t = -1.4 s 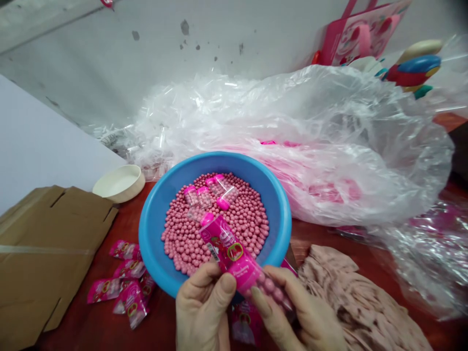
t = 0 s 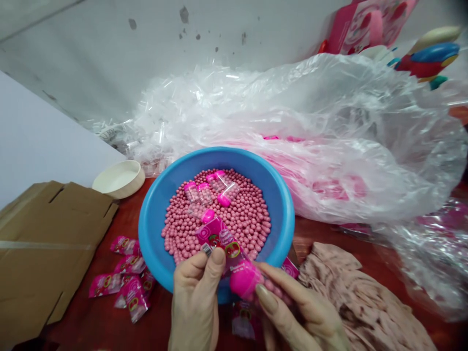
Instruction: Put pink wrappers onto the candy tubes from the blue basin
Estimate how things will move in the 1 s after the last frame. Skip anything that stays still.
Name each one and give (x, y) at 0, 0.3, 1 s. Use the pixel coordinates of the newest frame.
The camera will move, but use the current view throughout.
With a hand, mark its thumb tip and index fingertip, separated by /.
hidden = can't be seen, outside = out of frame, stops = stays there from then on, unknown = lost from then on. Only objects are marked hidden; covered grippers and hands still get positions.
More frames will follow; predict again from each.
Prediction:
clear candy tube with pink cap: (262, 290) (268, 292) (271, 297)
left hand: (223, 248)/(227, 264) (213, 240)/(225, 247) (223, 235)/(227, 240)
right hand: (260, 285)/(249, 263) (265, 301)/(262, 268) (261, 291)/(264, 270)

